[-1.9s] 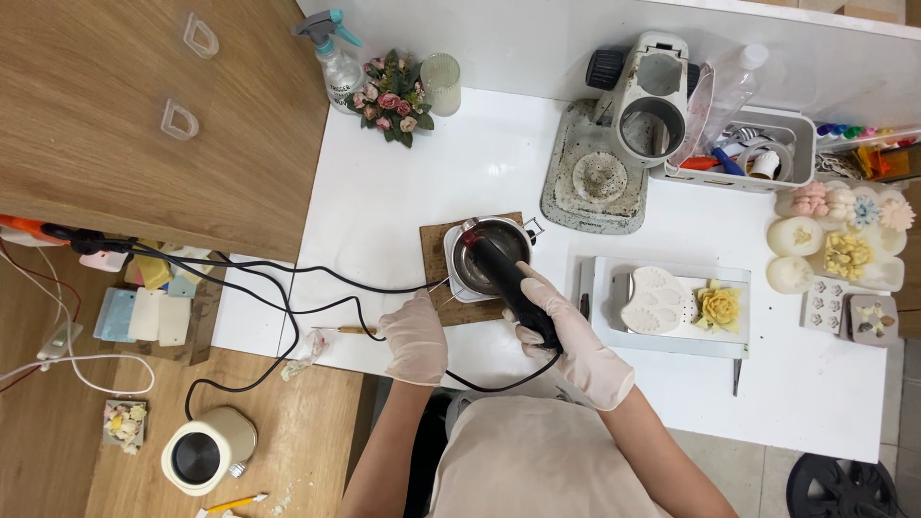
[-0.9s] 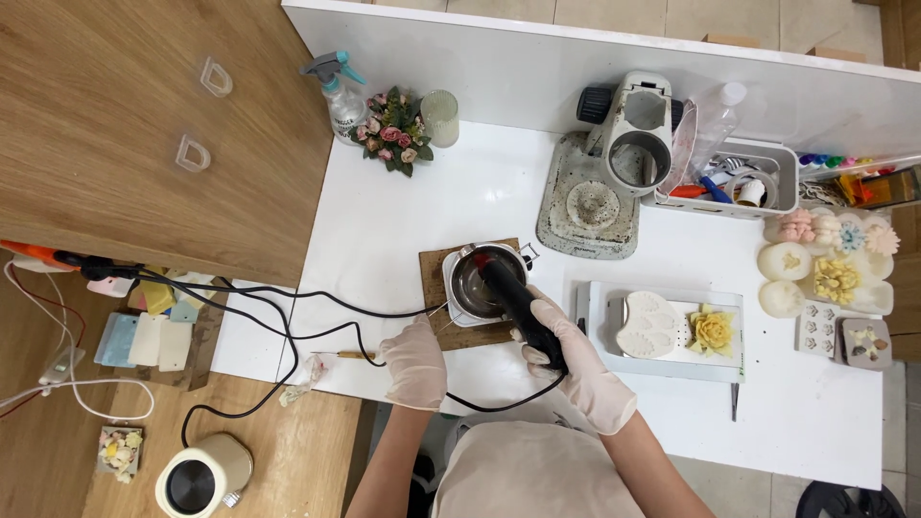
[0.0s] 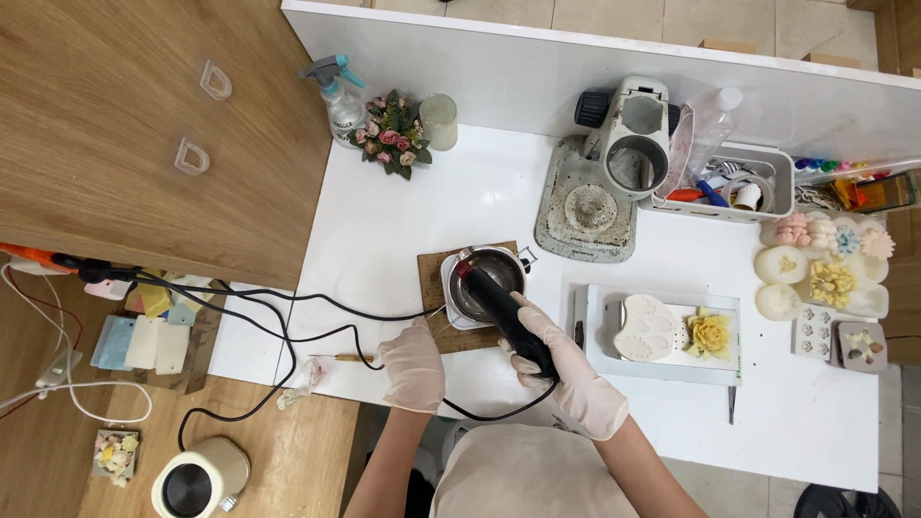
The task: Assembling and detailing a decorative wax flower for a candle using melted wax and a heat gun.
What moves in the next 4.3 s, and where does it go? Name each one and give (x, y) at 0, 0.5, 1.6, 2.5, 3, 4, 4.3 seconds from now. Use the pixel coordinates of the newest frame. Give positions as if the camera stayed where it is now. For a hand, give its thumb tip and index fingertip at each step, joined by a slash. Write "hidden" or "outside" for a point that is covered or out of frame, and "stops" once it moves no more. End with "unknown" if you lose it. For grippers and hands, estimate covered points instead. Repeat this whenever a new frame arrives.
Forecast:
left hand: (425, 362)/(417, 339) (423, 357)/(416, 339) (412, 346)/(407, 332) (465, 358)/(439, 349) (494, 363)/(483, 366) (504, 357)/(498, 371) (516, 359)/(519, 373)
right hand: (526, 311)/(512, 292) (528, 312)/(512, 293) (534, 324)/(521, 300) (512, 334)/(515, 303) (502, 334)/(508, 304) (513, 329)/(519, 301) (523, 329)/(529, 301)

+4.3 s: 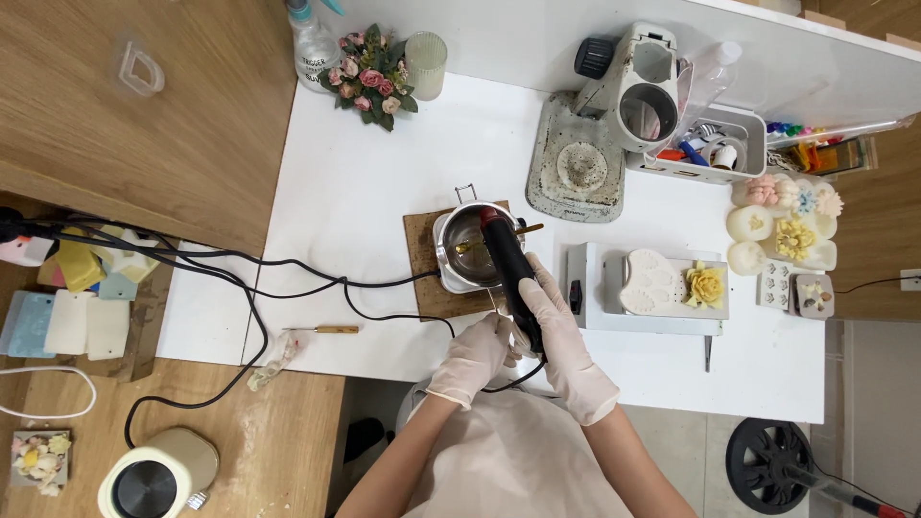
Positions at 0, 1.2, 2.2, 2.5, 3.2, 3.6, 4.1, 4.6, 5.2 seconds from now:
left hand: (506, 317)/(506, 331) (514, 331)/(512, 334) (509, 321)/(510, 330) (509, 320)/(509, 334) (503, 320)/(505, 338) (503, 320)/(504, 338) (498, 322)/(498, 333) (500, 322)/(500, 338) (489, 322)/(485, 331)
right hand: (526, 283)/(525, 256) (516, 284)/(511, 257) (522, 277)/(518, 251) (523, 279)/(515, 255) (526, 276)/(513, 256) (531, 275)/(517, 253) (521, 277)/(506, 253) (525, 274)/(511, 251) (542, 281)/(529, 254)

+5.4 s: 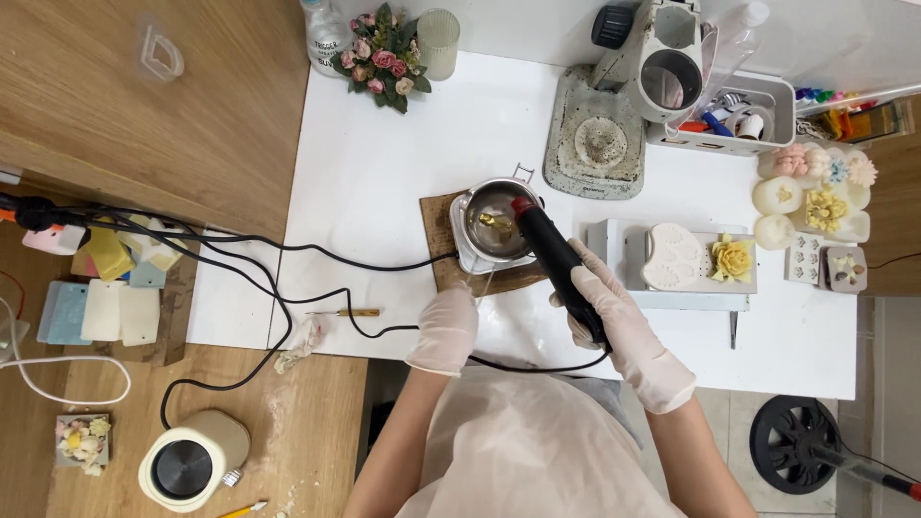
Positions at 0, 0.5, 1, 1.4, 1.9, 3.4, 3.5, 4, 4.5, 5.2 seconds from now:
black heat gun with red nozzle: (560, 269) (560, 290) (533, 283) (529, 270) (542, 273) (552, 278) (548, 281) (538, 288) (532, 271) (526, 266)
steel melting pot with wire handle and gold spoon: (502, 220) (492, 223) (497, 226) (495, 230) (495, 239) (491, 249) stops
left hand: (466, 299)/(462, 302) (400, 211)/(398, 212) (409, 175)/(419, 169) (424, 165)/(432, 162) (432, 160)/(440, 157) (450, 158)/(457, 156) stops
right hand: (581, 270)/(573, 242) (586, 293)/(567, 262) (554, 284)/(536, 254) (550, 264)/(533, 238) (565, 270)/(544, 246) (569, 277)/(542, 261) (568, 278)/(542, 262) (561, 288)/(533, 270) (552, 271)/(532, 249) (548, 263)/(529, 243)

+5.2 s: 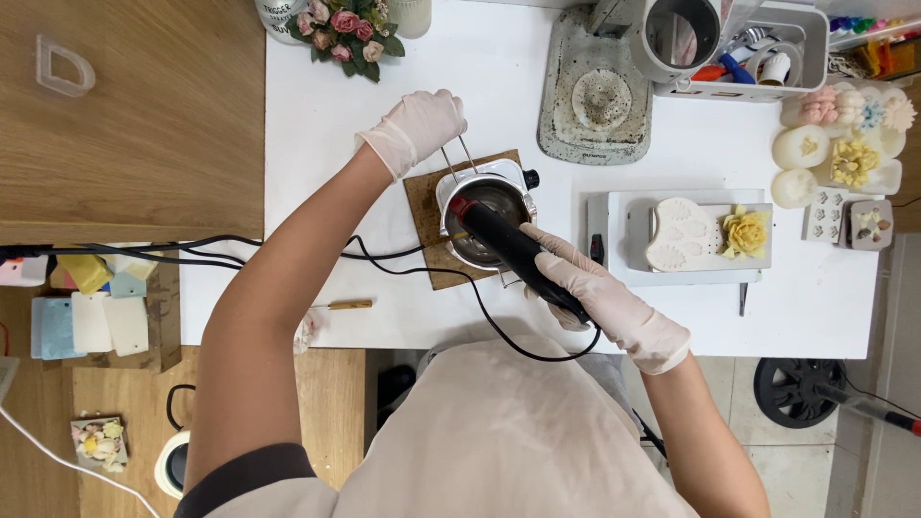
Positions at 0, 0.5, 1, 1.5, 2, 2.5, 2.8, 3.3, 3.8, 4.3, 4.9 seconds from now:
black heat gun with red nozzle: (521, 259) (522, 250) (532, 251) (536, 247) (531, 251) (533, 255) (536, 253) (603, 312) (590, 342) (583, 335) (580, 329)
steel melting pot with wire handle and gold spoon: (488, 222) (489, 220) (488, 216) (494, 213) (494, 201) (491, 205) (493, 203) (489, 208) stops
left hand: (433, 125)/(440, 119) (432, 123)/(438, 122) (429, 124)/(434, 115) (412, 137)/(420, 127) (398, 154)/(408, 147) (390, 163)/(401, 156) (386, 171)/(398, 163) (381, 264)/(391, 243) (392, 295)/(407, 267) stops
right hand: (545, 259)/(525, 229) (547, 251)/(529, 221) (553, 249)/(536, 219) (560, 248)/(544, 217) (550, 251)/(537, 217) (553, 250)/(536, 216) (556, 248)/(538, 217) (632, 320)/(606, 277) (623, 356)/(597, 317) (615, 349)/(592, 310) (611, 346)/(593, 306)

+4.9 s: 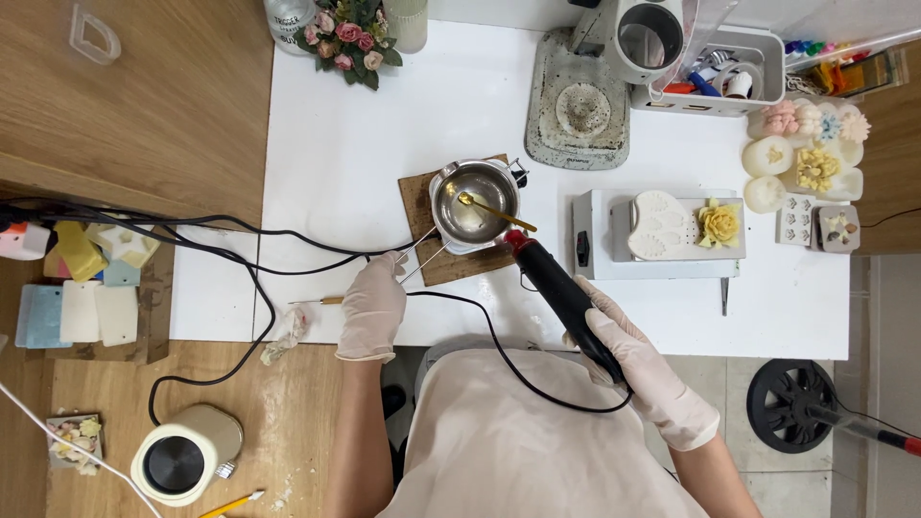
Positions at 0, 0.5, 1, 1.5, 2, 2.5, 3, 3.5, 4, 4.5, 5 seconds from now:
black heat gun with red nozzle: (566, 302) (569, 298) (572, 299) (570, 298) (572, 299) (567, 302) (574, 299) (563, 310) (564, 313) (554, 311) (554, 317)
left hand: (387, 282)/(399, 256) (389, 279)/(401, 255) (388, 281)/(402, 255) (390, 279)/(401, 255) (390, 279)/(401, 255) (392, 277)/(403, 256) (405, 259)/(403, 248) (412, 256)/(405, 247) (422, 269)/(417, 265) (447, 284)/(444, 283) (458, 284)/(451, 286)

